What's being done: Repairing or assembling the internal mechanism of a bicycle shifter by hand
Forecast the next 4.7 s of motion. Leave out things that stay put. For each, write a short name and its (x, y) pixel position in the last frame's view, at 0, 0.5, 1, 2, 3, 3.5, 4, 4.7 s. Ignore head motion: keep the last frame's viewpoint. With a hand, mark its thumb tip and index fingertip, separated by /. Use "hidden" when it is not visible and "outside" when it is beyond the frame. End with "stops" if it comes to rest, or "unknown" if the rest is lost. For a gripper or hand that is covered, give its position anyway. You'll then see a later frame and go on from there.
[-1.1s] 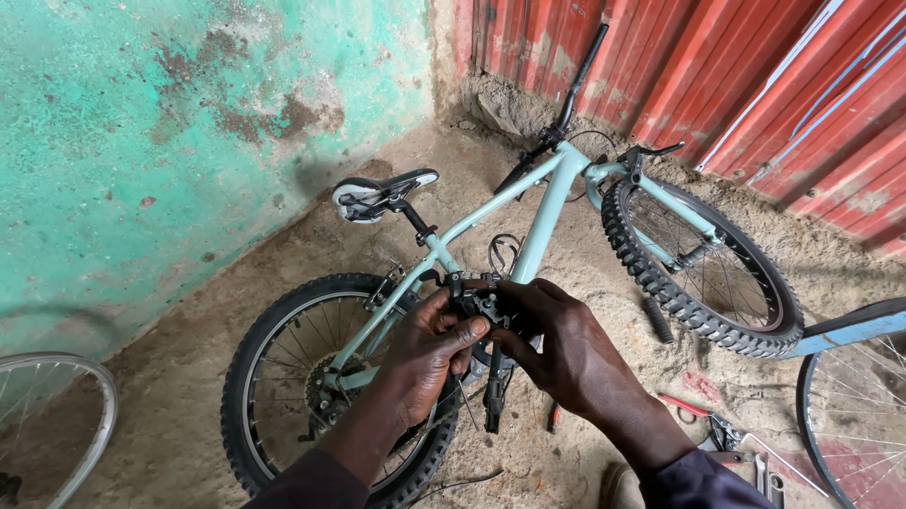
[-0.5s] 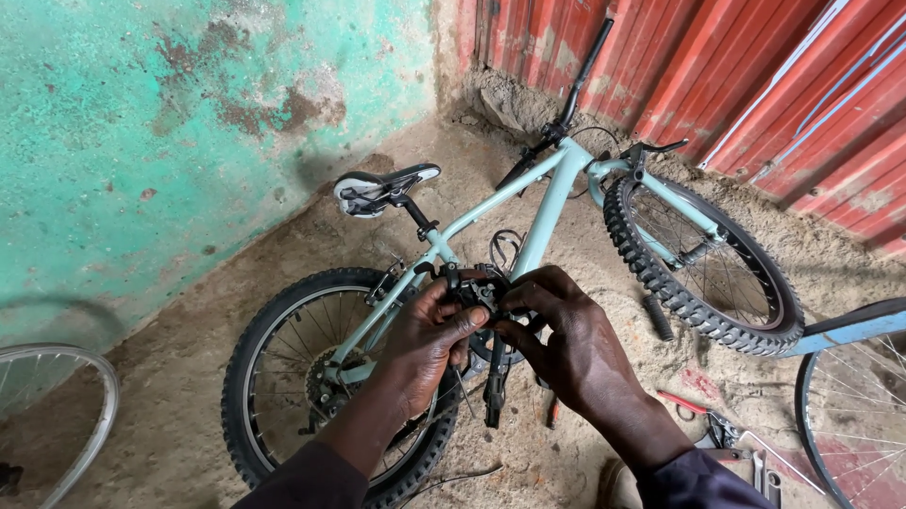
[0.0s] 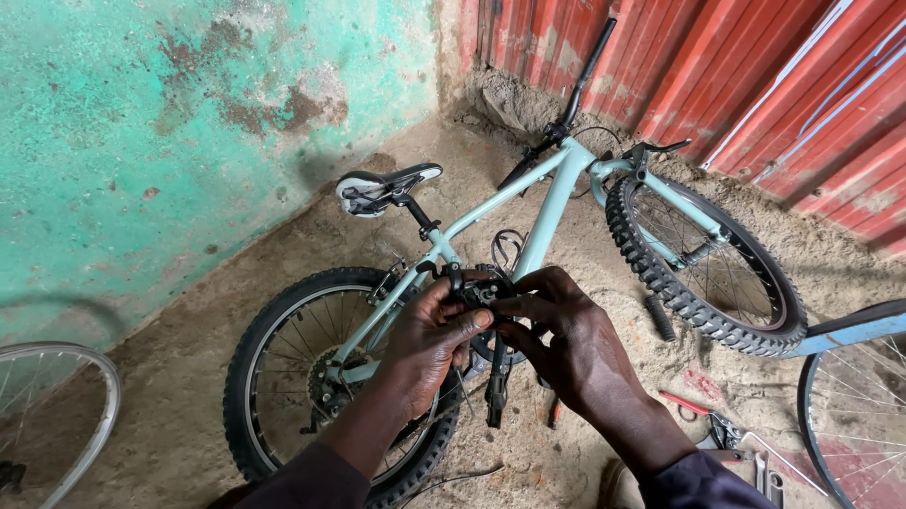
black bicycle shifter mechanism: (477, 291) (472, 290) (449, 272) (464, 296) (475, 313) (477, 319) (477, 319) (469, 317)
small black-handled tool: hidden hidden (449, 363) (555, 303) (547, 316) (538, 317) (535, 317) (519, 321)
left hand: (489, 320)/(481, 283) (471, 311)/(469, 291) (454, 293)/(438, 284) (460, 318)/(454, 280) (470, 334)/(466, 292) (482, 347)/(477, 299) (483, 348)/(478, 297) (463, 321)/(468, 301)
right hand: (500, 333)/(492, 315) (493, 321)/(497, 285) (462, 373)/(463, 361) (513, 299)/(522, 319) (504, 314)/(488, 298) (492, 332)/(487, 308) (495, 331)/(499, 311) (484, 335)/(489, 316)

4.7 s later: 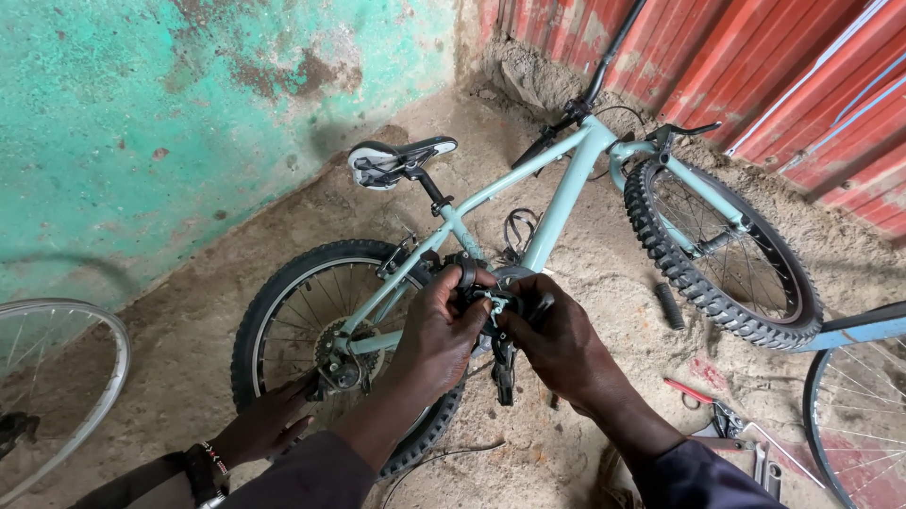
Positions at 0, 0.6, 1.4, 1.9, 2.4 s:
small black-handled tool: (541, 305) (553, 300) (551, 286) stops
left hand: (482, 303)/(488, 282) (497, 317)/(495, 283) (489, 305)/(484, 275) stops

